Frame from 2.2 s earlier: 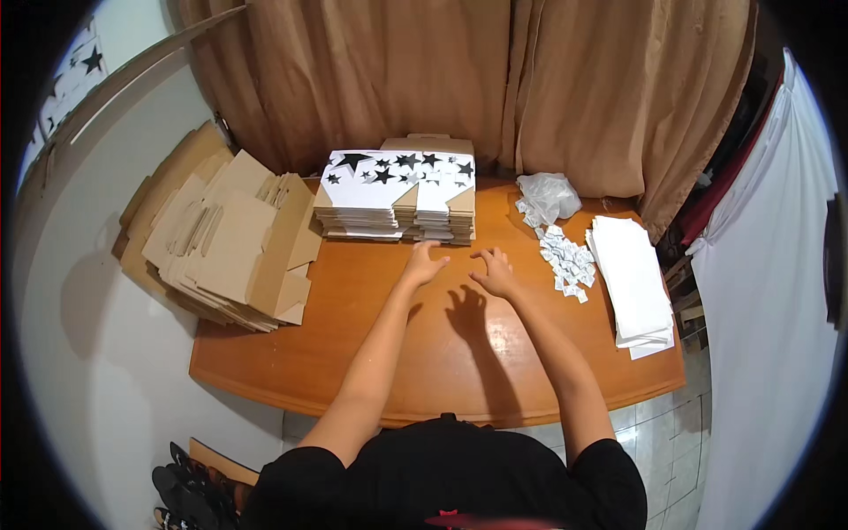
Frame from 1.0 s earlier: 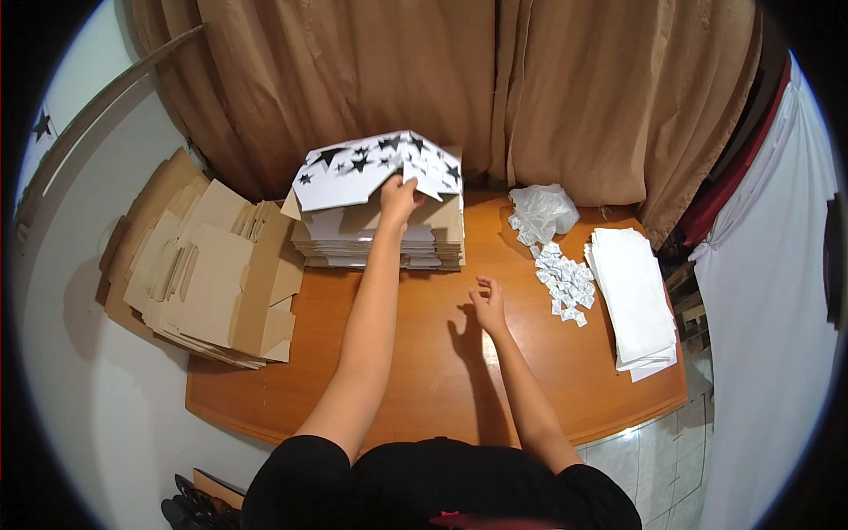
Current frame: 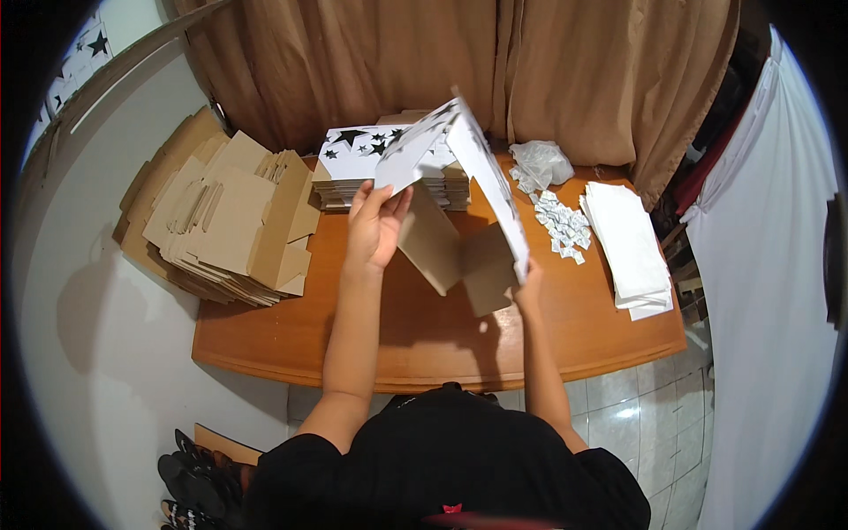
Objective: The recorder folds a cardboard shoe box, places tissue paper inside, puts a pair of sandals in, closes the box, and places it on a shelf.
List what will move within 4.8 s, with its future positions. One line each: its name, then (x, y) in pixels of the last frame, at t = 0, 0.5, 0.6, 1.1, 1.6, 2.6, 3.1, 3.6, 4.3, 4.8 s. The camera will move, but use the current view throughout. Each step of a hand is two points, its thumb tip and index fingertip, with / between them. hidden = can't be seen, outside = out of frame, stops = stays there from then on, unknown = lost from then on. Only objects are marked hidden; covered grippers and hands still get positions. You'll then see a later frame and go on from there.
white star-patterned cardboard shoe box: (453, 205) (437, 302) (434, 303) (456, 301) (456, 297) (462, 300) stops
left hand: (387, 187)/(384, 176) (349, 295)/(357, 296) (354, 306)/(356, 313) (361, 310)/(361, 320) (414, 328)/(398, 290) (429, 334)/(411, 290) (444, 345)/(438, 306) (451, 341)/(432, 300) (404, 314)/(385, 285) (438, 334)/(430, 316)
right hand: (514, 258)/(513, 255) (516, 285)/(518, 284) (517, 288)/(518, 286) (536, 275)/(540, 273) (519, 277)/(530, 254) (543, 296)/(569, 283) (519, 298)/(525, 281) (496, 305)/(514, 269) (486, 301)/(506, 264) (485, 299)/(505, 264)

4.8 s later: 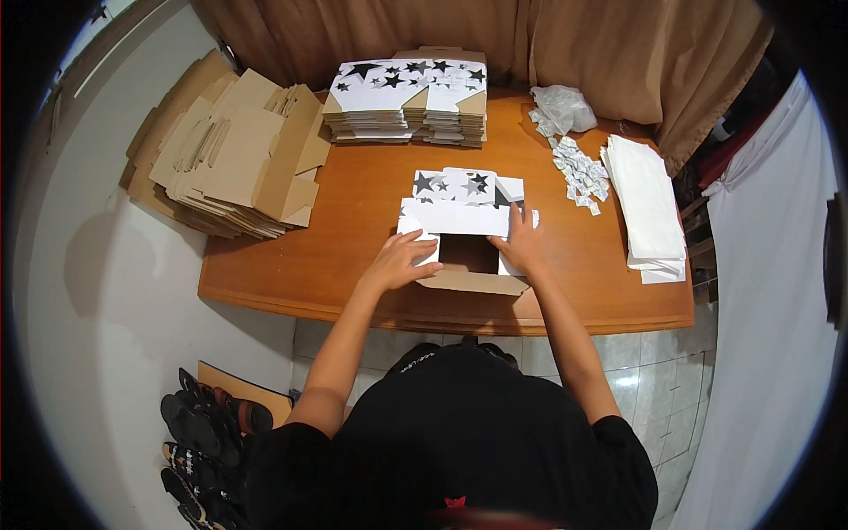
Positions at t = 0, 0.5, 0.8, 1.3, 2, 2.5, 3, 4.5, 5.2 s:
white star-patterned cardboard shoe box: (466, 238) (470, 238) (467, 237) (465, 236) (460, 231) (448, 164) (460, 213) (498, 211) (498, 211)
left hand: (439, 269)/(434, 250) (430, 301)/(440, 257) (432, 236)/(412, 211) (432, 244)/(410, 216) (411, 254)/(398, 246) (468, 231)/(424, 184) (500, 289)/(515, 261) (581, 267)/(584, 242) (608, 234)/(599, 233)
right hand: (493, 239)/(516, 205) (503, 222)/(521, 207) (522, 214)/(522, 207) (497, 248)/(517, 211) (501, 238)/(513, 208) (522, 206)/(517, 190) (515, 231)/(512, 232) (616, 264)/(626, 259) (628, 243)/(634, 242)

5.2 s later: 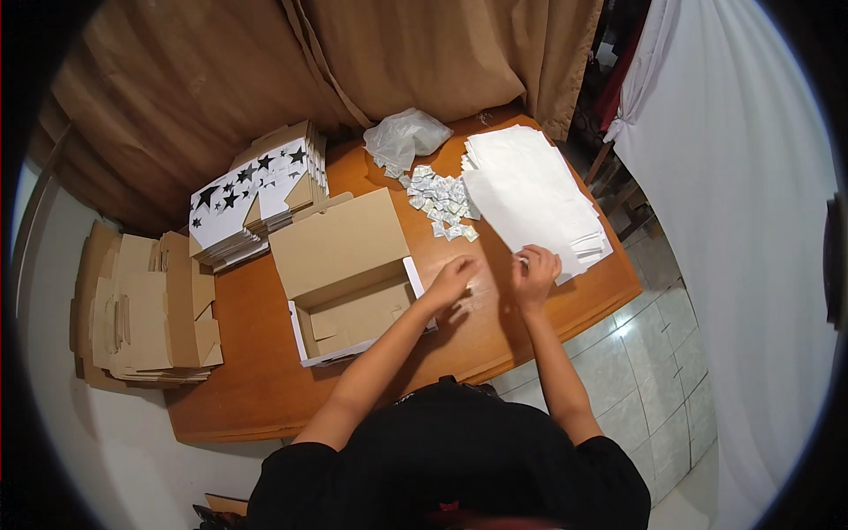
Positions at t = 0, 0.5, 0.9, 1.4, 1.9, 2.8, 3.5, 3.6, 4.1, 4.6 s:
white tissue paper sheet: (526, 201) (429, 248) (357, 281) (350, 282) (353, 275) (352, 276) (336, 283) stops
left hand: (482, 264)/(480, 261) (407, 262)/(408, 247) (322, 298)/(310, 284) (329, 298)/(315, 284) (386, 316)/(386, 315) (376, 329)/(361, 334) (328, 384)/(324, 374) (330, 405)/(324, 395) (306, 511)/(297, 501) outside
right hand: (515, 259)/(521, 255) (415, 351)/(421, 342) (390, 297)/(391, 280) (362, 273)/(353, 249) (366, 270)/(353, 242) unknown

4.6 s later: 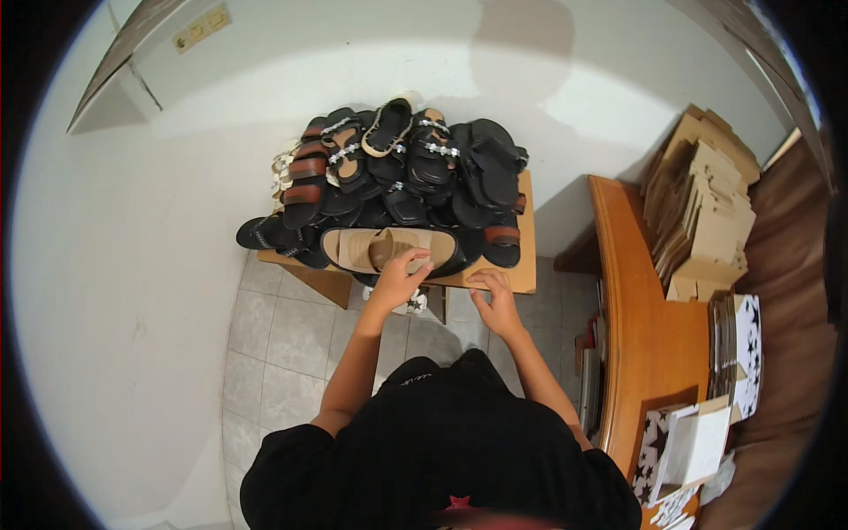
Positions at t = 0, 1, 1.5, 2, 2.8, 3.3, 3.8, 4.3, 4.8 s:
pair of black rhinestone sandals: (344, 148) (344, 148) (339, 144) (341, 137) (273, 129) (299, 136) (448, 167) (633, 390) (660, 476)
black sandal with woven tan sole: (387, 127) (387, 127) (399, 115) (416, 108) (353, 118) (344, 133) (335, 148) stops
left hand: (431, 267)/(428, 253) (352, 189)/(338, 189) (358, 167)/(347, 178) (354, 157)/(343, 160) (280, 162)/(274, 154) (305, 178)/(294, 165) (427, 233)/(425, 192) (557, 411)/(594, 368) (614, 459)/(637, 440)
right hand: (475, 292)/(472, 281) (379, 177)/(379, 145) (405, 150)/(402, 140) (433, 131)/(444, 126) (365, 143)/(371, 132) (344, 177)/(346, 159) (454, 192)/(465, 188) (609, 398)/(613, 392) (639, 480)/(647, 482)

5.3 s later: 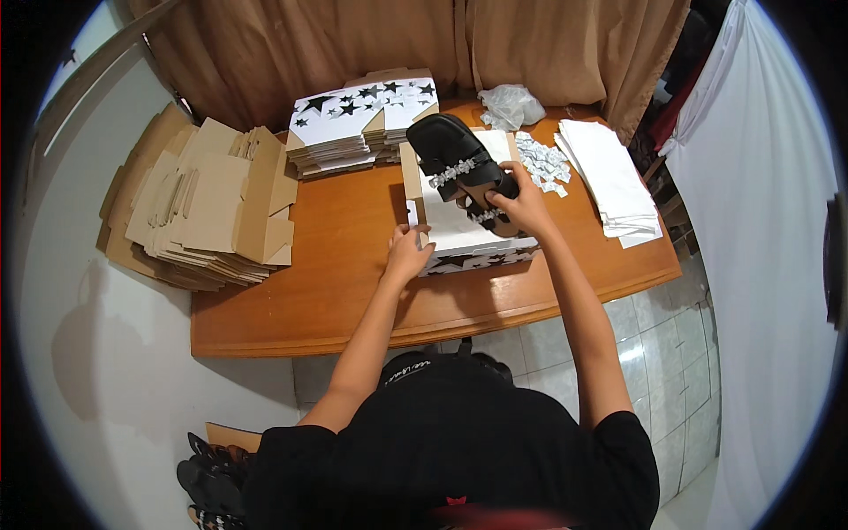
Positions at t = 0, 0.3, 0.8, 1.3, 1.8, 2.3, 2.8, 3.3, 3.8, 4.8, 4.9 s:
pair of black rhinestone sandals: (466, 175) (454, 189) (460, 216) (462, 232) (457, 237) (463, 230) stops
small white silica gel packet: hidden hidden hidden hidden hidden hidden hidden (555, 201) (494, 203) (464, 236) (464, 236)
left hand: (432, 246)/(425, 228) (425, 238)/(420, 224) (397, 238)/(400, 219) (396, 241)/(400, 219) (401, 241)/(402, 222) (475, 222)/(471, 209) (535, 242)/(525, 203) (538, 240)/(530, 203) (433, 201)/(421, 186) (425, 190)/(409, 167) (423, 194)/(411, 171)
right hand: (490, 196)/(500, 170) (480, 203)/(482, 178) (479, 223)/(475, 202) (474, 235)/(467, 219) (469, 237)/(461, 219) (496, 207)/(493, 202) (539, 200)/(542, 187) (542, 204)/(544, 202) (499, 188)/(494, 194) (499, 186)/(507, 174) (501, 190)/(506, 179)

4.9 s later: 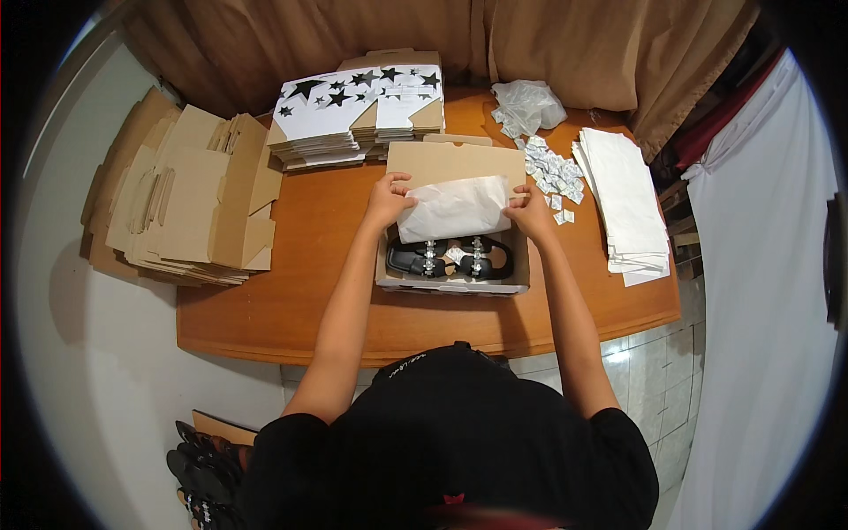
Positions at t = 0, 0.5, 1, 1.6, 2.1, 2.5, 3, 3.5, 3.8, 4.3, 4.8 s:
white tissue paper sheet: (454, 208) (460, 245) (459, 253) (461, 249) (457, 258) stops
left hand: (415, 205)/(404, 175) (411, 256)/(416, 254) (405, 269)/(410, 267) (414, 236)/(409, 230) (405, 265)/(409, 252) (397, 266)/(398, 257) (367, 272)/(370, 261) (396, 288)/(391, 281) (395, 288)/(392, 281) (396, 274)/(394, 271) (391, 269)/(389, 248)
right hand: (504, 210)/(512, 196) (520, 249)/(516, 246) (506, 249)/(513, 245) (514, 249)/(520, 235) (508, 272)/(515, 259) (512, 270)/(514, 266) (537, 260)/(537, 255) (526, 286)/(527, 278) (515, 292)/(519, 286) (520, 283)/(521, 276) (522, 262)/(526, 250)

